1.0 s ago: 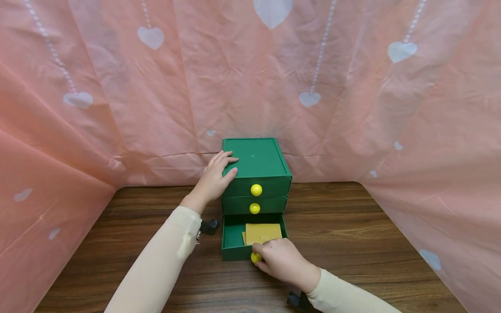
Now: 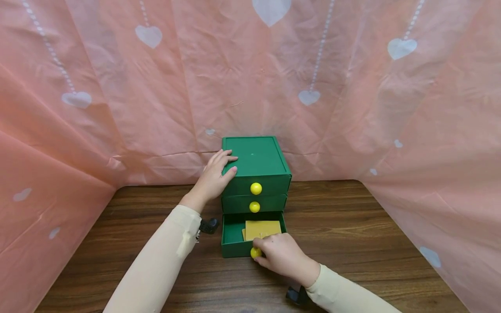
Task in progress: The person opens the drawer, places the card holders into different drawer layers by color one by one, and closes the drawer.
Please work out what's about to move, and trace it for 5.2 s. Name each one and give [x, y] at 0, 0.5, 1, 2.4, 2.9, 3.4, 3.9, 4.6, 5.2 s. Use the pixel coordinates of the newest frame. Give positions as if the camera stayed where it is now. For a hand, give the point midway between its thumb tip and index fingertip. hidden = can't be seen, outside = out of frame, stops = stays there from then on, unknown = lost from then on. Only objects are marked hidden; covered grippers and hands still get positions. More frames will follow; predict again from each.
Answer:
green plastic drawer with yellow knob: [248, 245] [248, 245] [248, 245] [248, 231] [248, 226] [248, 224] stops
right hand: [261, 256] [260, 258] [261, 257] [262, 238] [260, 233] [259, 228] stops

